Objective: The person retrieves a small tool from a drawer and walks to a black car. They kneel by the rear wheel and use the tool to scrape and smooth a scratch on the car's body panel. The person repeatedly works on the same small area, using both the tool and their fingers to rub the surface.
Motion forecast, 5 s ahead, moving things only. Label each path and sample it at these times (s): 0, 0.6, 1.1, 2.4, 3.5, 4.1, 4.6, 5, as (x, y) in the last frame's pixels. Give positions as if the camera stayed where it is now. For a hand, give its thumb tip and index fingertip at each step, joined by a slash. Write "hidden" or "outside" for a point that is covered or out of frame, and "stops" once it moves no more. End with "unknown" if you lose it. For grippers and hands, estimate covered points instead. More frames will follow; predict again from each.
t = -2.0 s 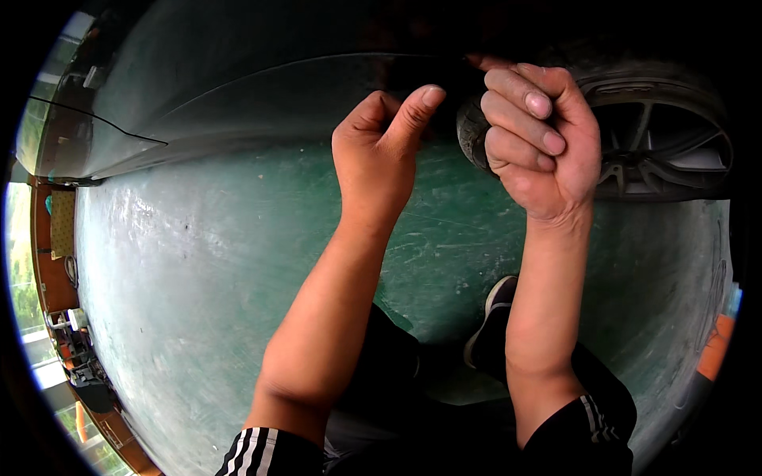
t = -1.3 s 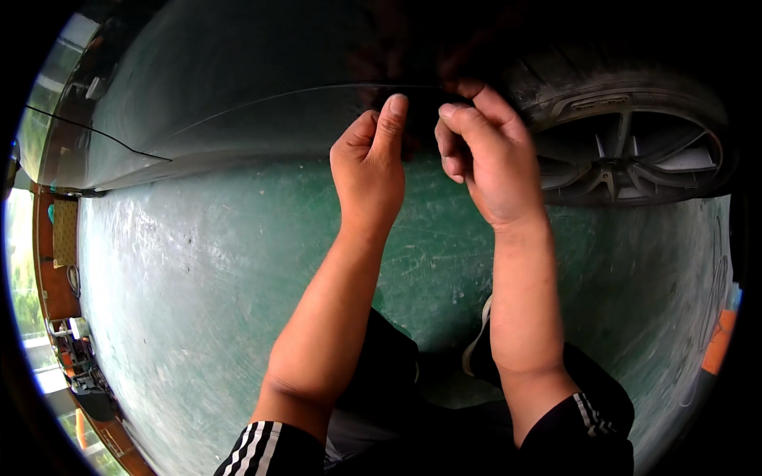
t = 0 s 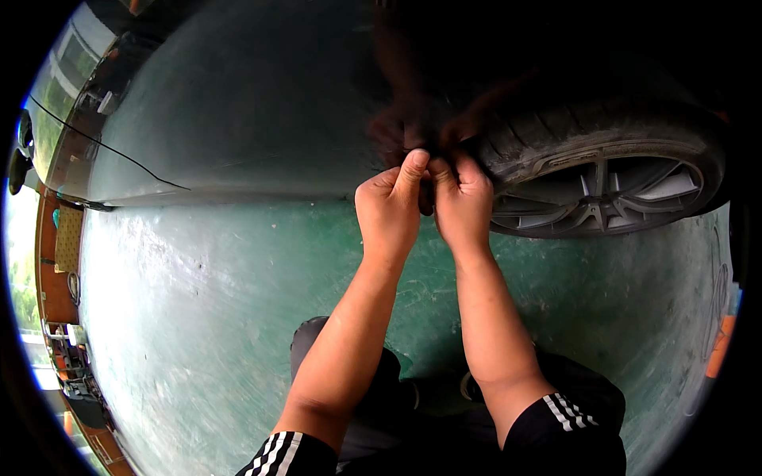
left hand: (422, 151)/(429, 186) (434, 146)/(440, 191) (431, 149)/(454, 195) (340, 152)/(347, 213) (347, 168)/(359, 210) (376, 175)/(386, 204) (407, 165)/(406, 195) (500, 141)/(464, 156)
right hand: (431, 154)/(430, 152) (450, 188)/(444, 189) (510, 339)/(513, 317) (525, 236)/(503, 204) (512, 248)/(485, 206) (457, 244)/(445, 220) (441, 196)/(433, 171) (442, 200)/(437, 172)

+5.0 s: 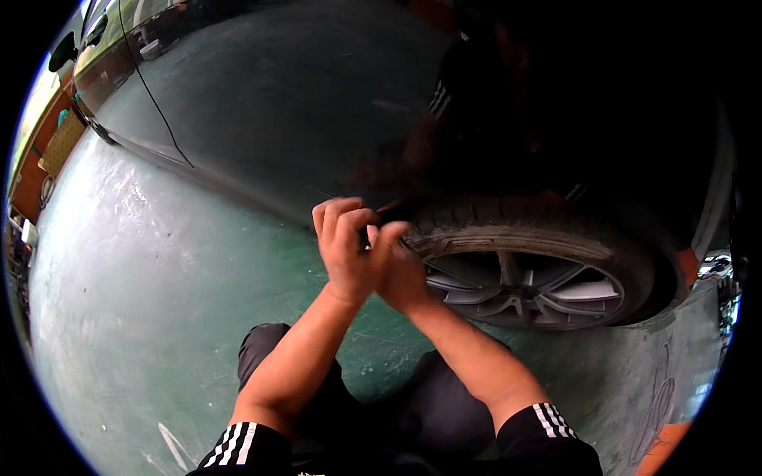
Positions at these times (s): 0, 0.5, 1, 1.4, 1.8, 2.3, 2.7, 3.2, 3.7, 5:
left hand: (399, 216)/(372, 217) (514, 209)/(495, 116) (349, 187)/(306, 139) (330, 205)/(318, 205) (340, 205)/(345, 219) (325, 200)/(338, 225) (324, 202)/(334, 221) (324, 205)/(333, 226) (350, 209)/(349, 233) (360, 209)/(352, 235)
right hand: (369, 249)/(373, 228) (383, 256)/(382, 222) (379, 249)/(374, 233) (376, 251)/(373, 221) (371, 245)/(370, 221) (362, 252)/(358, 227) (362, 253)/(359, 229) (384, 231)/(394, 231) (389, 201)/(398, 199) (395, 197)/(408, 200)

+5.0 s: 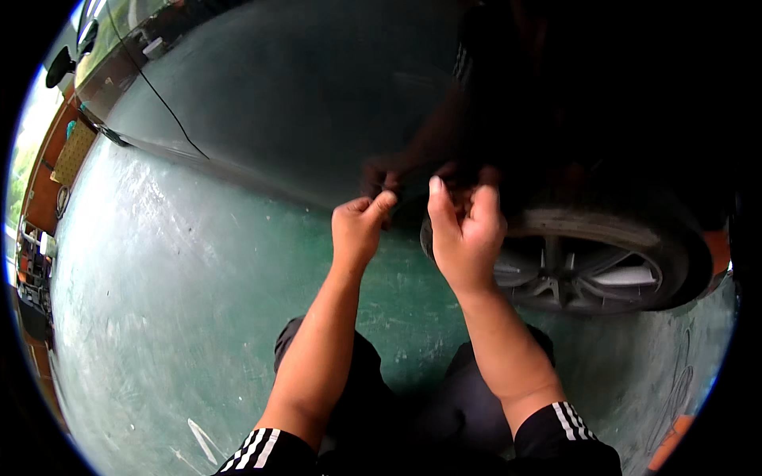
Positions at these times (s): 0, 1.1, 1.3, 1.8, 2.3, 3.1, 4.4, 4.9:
left hand: (392, 194)/(384, 222) (363, 195)/(364, 209) (363, 198)/(363, 210) (361, 198)/(363, 208) (371, 192)/(371, 208) (375, 188)/(381, 212) (391, 191)/(388, 218) (370, 186)/(372, 213)
right hand: (435, 184)/(449, 186) (420, 187)/(440, 190) (420, 187)/(438, 191) (422, 190)/(438, 191) (425, 190)/(435, 184) (427, 191)/(441, 195) (404, 204)/(415, 189) (380, 222)/(389, 211)

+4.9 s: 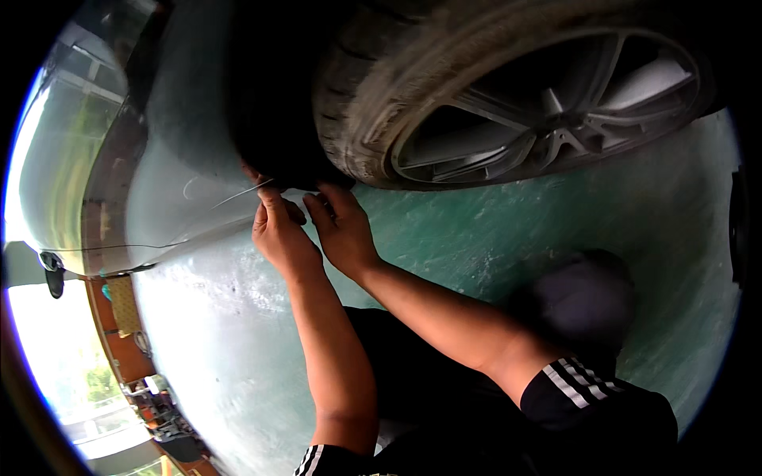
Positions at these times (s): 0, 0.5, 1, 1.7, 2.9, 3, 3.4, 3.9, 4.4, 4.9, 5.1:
left hand: (263, 186)/(291, 202) (253, 196)/(277, 218) (259, 185)/(280, 191) (285, 163)/(329, 175) (301, 145)/(320, 167) (299, 145)/(316, 167) (302, 142)/(315, 165) (292, 142)/(306, 167) (295, 145)/(304, 171) (295, 143)/(304, 164) (301, 140)/(307, 158)
right hand: (306, 203)/(314, 184) (305, 203)/(322, 189) (311, 201)/(325, 172) (327, 296)/(333, 283) (361, 251)/(363, 245) (340, 219)/(344, 214) (366, 255)/(367, 253) (342, 263)/(341, 261) (338, 261)/(341, 260) (326, 251)/(331, 246) (333, 217)/(338, 211)

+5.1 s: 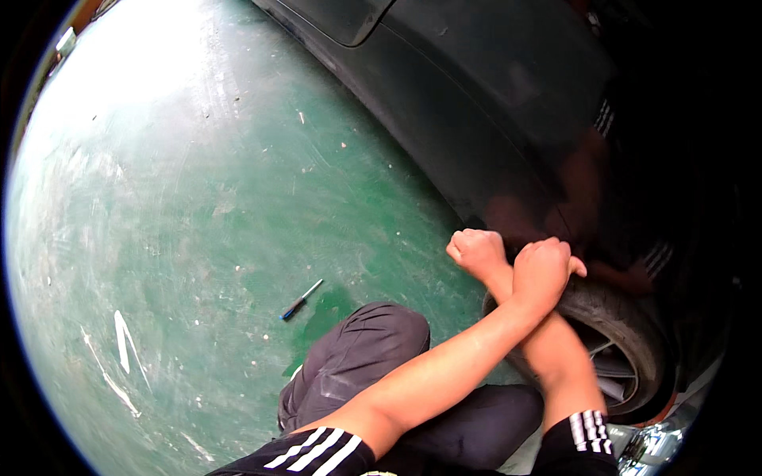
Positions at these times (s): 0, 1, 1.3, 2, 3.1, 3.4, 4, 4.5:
left hand: (578, 261)/(561, 261) (562, 256)/(537, 251) (560, 254)/(539, 242) (548, 237)/(523, 238) (519, 220)/(506, 222) (514, 215)/(501, 216) (523, 218)/(508, 220) (527, 223)/(512, 228)
right hand: (453, 242)/(463, 247) (478, 258)/(483, 262) (489, 284)/(491, 287) (489, 279)/(494, 279) (544, 265)/(558, 253) (558, 272)/(571, 255) (553, 268)/(564, 251) (541, 261)/(548, 240)

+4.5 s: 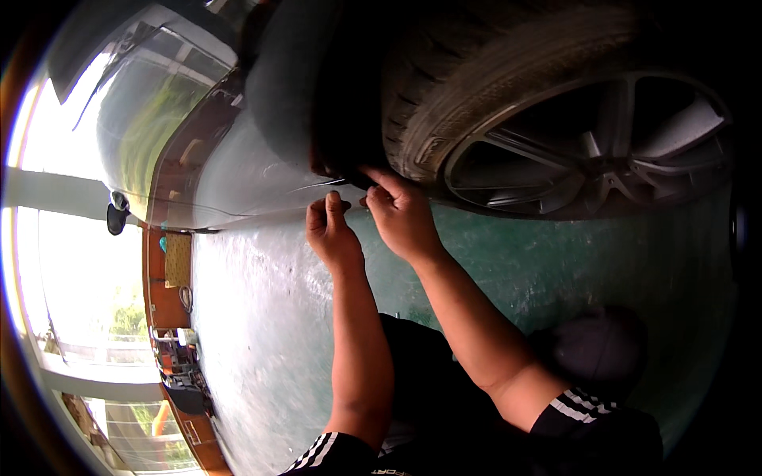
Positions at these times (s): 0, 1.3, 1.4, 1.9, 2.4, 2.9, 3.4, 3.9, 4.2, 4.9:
left hand: (332, 193)/(341, 203) (337, 188)/(348, 198) (337, 187)/(348, 197) (332, 187)/(344, 193) (333, 188)/(345, 193) (336, 183)/(350, 190) (339, 185)/(354, 189) (343, 181)/(356, 192) stops
right hand: (372, 190)/(364, 168) (363, 205)/(353, 175) (364, 203)/(352, 176) (355, 205)/(342, 179) (355, 198)/(345, 175) (368, 201)/(345, 173) (376, 201)/(347, 174) stops

